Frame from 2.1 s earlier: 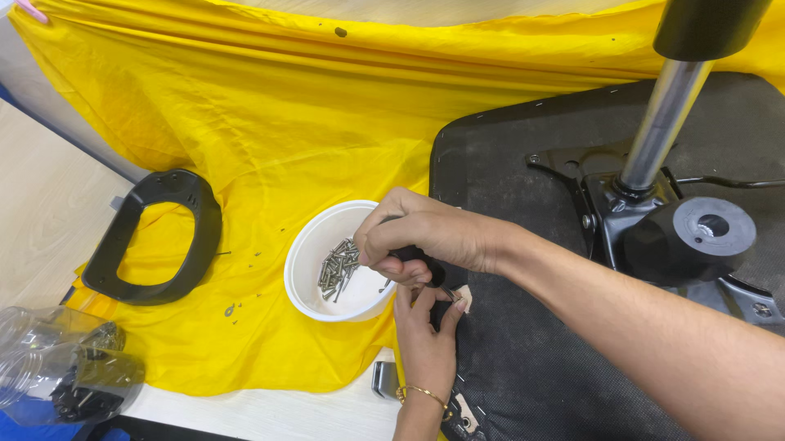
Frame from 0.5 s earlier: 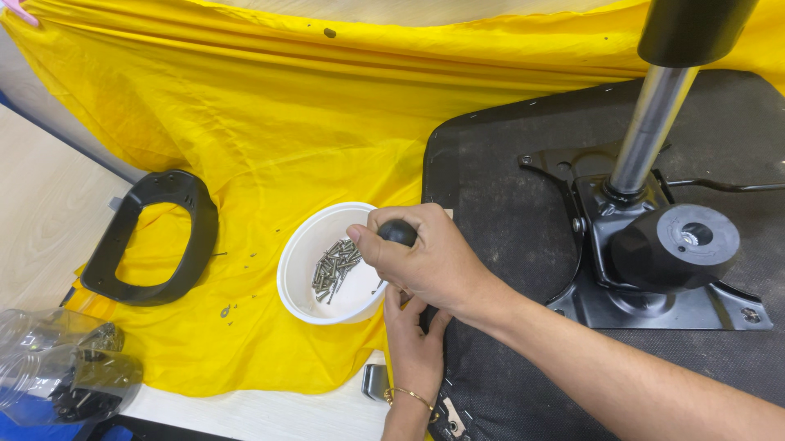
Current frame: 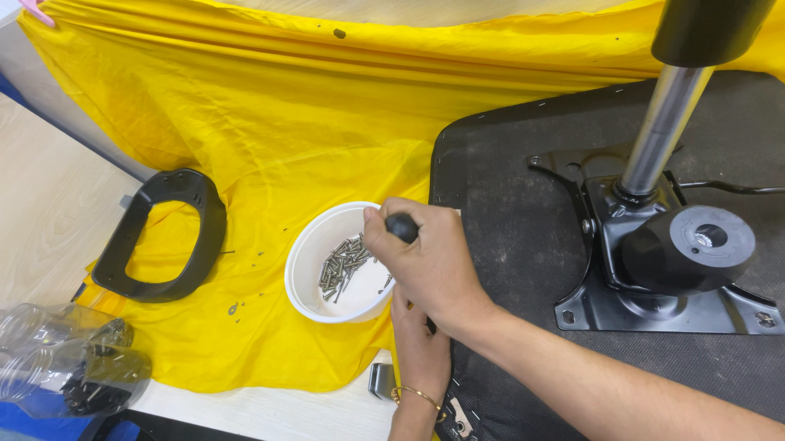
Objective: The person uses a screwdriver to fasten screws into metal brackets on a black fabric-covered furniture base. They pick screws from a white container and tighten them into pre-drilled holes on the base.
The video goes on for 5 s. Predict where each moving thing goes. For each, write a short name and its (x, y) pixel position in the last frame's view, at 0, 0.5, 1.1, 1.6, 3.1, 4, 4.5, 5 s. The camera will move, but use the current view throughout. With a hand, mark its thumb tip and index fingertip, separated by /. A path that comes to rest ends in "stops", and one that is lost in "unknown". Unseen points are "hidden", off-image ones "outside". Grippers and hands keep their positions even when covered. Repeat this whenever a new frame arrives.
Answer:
black-handled screwdriver: (404, 233) (450, 235) (414, 239) (411, 248) (415, 246) (412, 259) (405, 234) (403, 234)
left hand: (448, 313)/(439, 287) (463, 306)/(453, 299) (451, 311)/(436, 279) (463, 307)/(448, 291) (449, 311)/(432, 281) (447, 312)/(434, 286) (457, 310)/(445, 308) (451, 315)/(437, 290)
right hand: (364, 217)/(389, 257) (409, 197)/(431, 239) (370, 223)/(395, 262) (370, 268)/(401, 293) (369, 242)/(390, 270) (368, 267)/(394, 293) (364, 238)/(389, 268) (359, 221)/(377, 255)

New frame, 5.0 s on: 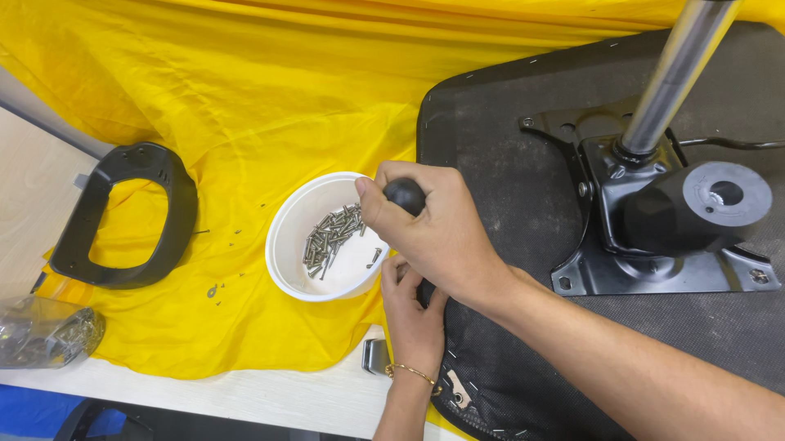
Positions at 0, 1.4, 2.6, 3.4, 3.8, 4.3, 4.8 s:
black-handled screwdriver: (406, 201) (445, 211) (440, 195) (464, 277) (493, 265) stops
short silver screw: hidden (362, 251) (362, 251) (376, 258) (377, 258) (378, 254) (372, 198)
left hand: (452, 285)/(436, 260) (462, 282)/(445, 268) (461, 285)/(443, 274) (380, 267)/(393, 245) (381, 259)/(388, 243) (384, 259)/(391, 248) (388, 196)/(384, 185)
right hand: (355, 188)/(377, 225) (414, 175)/(435, 210) (397, 177)/(409, 202) (435, 362)/(446, 347) (475, 350)/(483, 341) stops

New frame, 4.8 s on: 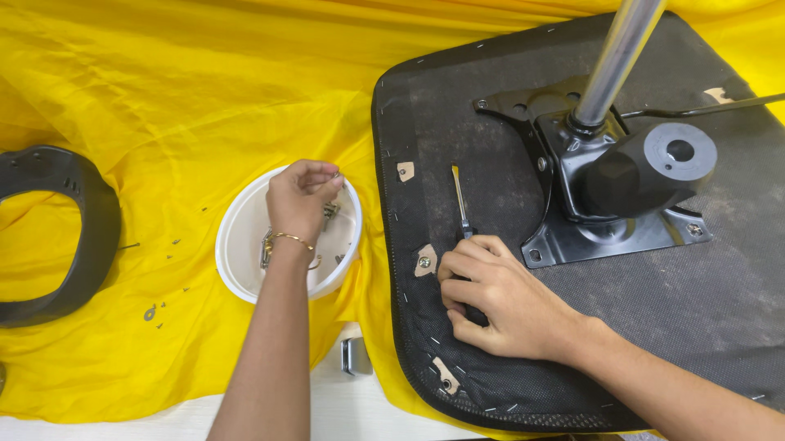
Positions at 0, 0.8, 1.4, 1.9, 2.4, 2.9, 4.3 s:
black-handled screwdriver: (466, 236) (468, 232) (471, 230) (470, 229) (463, 225) (462, 218) (457, 217)
short silver screw: (336, 179) (404, 165) (406, 159) hidden hidden hidden (399, 155)
left hand: (342, 183)/(337, 172) (399, 165)/(402, 157) (409, 166)/(399, 161) (408, 160)/(400, 156) (408, 161)/(398, 162) (406, 164)/(401, 156) (403, 166)/(399, 151)
right hand: (455, 324)/(466, 314) (456, 320)/(465, 312) (458, 316)/(466, 307) (454, 316)/(460, 305) (449, 301)/(452, 283) (452, 289)/(457, 270) (468, 277)/(456, 263)

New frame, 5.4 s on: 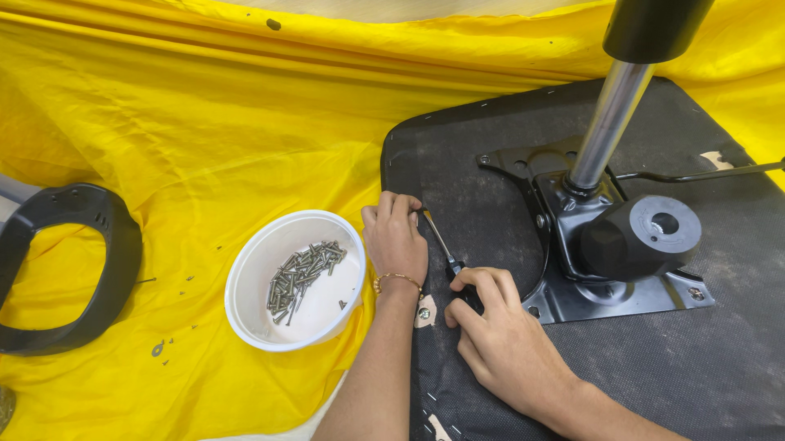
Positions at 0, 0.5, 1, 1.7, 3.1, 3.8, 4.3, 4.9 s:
black-handled screwdriver: (459, 273) (458, 276) (459, 278) (481, 281) (469, 281) (463, 281) (469, 285) (469, 285)
left hand: (414, 216)/(417, 208) (415, 213)/(405, 205) (419, 222)/(411, 208) (414, 223)/(418, 214) (412, 216)/(407, 210) (413, 220)/(400, 216) (406, 227)/(404, 213) (390, 233)/(388, 214)
right hand: (466, 337)/(457, 325) (465, 337)/(458, 324) (465, 338)/(456, 326) (470, 341)/(465, 329) (467, 341)/(462, 331) (472, 334)/(464, 322) (431, 333)/(425, 326) (428, 231)/(405, 208)

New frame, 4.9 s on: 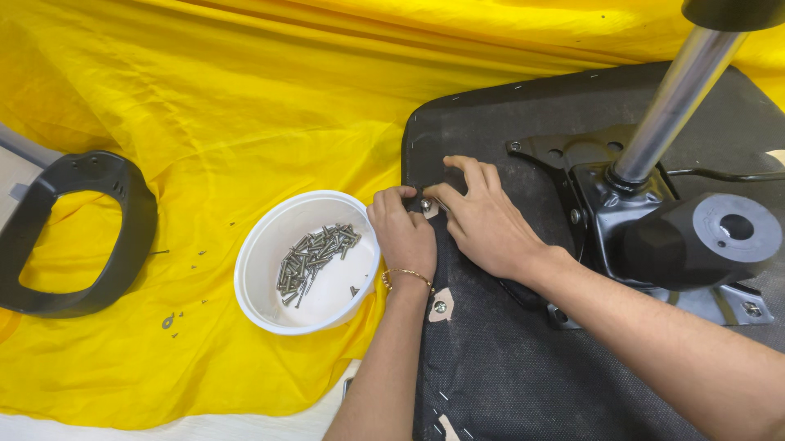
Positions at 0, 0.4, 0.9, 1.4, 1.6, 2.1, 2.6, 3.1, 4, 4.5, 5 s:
left hand: (413, 217)/(412, 196) (411, 214)/(422, 199) (412, 220)/(430, 201) (410, 209)/(416, 198) (414, 216)/(424, 200) (412, 210)/(417, 196) (409, 212)/(422, 200) (412, 218)/(423, 202) (414, 212)/(426, 198) (409, 209)/(420, 196) (418, 218)/(433, 207)
right hand: (455, 216)/(431, 191) (476, 220)/(438, 205) (480, 228)/(434, 189) (483, 222)/(432, 196) (481, 222)/(438, 199) (481, 222)/(434, 199) (475, 220)/(433, 206) (473, 215)/(442, 201) (480, 217)/(436, 205) (480, 217)/(435, 198) (477, 216)/(447, 207)

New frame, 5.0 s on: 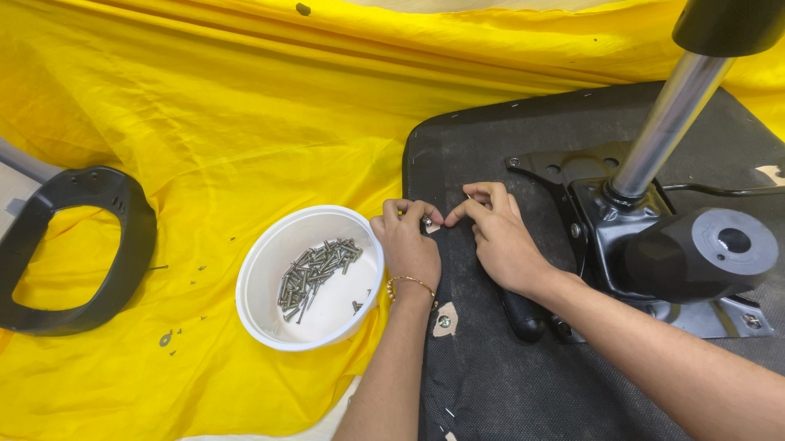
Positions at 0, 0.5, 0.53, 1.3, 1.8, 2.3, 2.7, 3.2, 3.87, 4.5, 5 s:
left hand: (421, 235)/(437, 224) (415, 227)/(423, 227) (414, 227)/(422, 226) (424, 236)/(435, 228) (415, 230)/(420, 219) (423, 230)/(435, 219) (445, 226)/(431, 219) (435, 225)/(424, 213) (433, 229)/(418, 214) stops
right hand: (480, 233)/(451, 225) (480, 231)/(453, 218) (480, 231)/(453, 217) (478, 229)/(455, 209) (480, 231)/(452, 215) (478, 231)/(451, 215) (479, 232)/(449, 218) (481, 235)/(444, 209) (483, 240)/(443, 224) (483, 236)/(442, 212) (486, 240)/(442, 221)

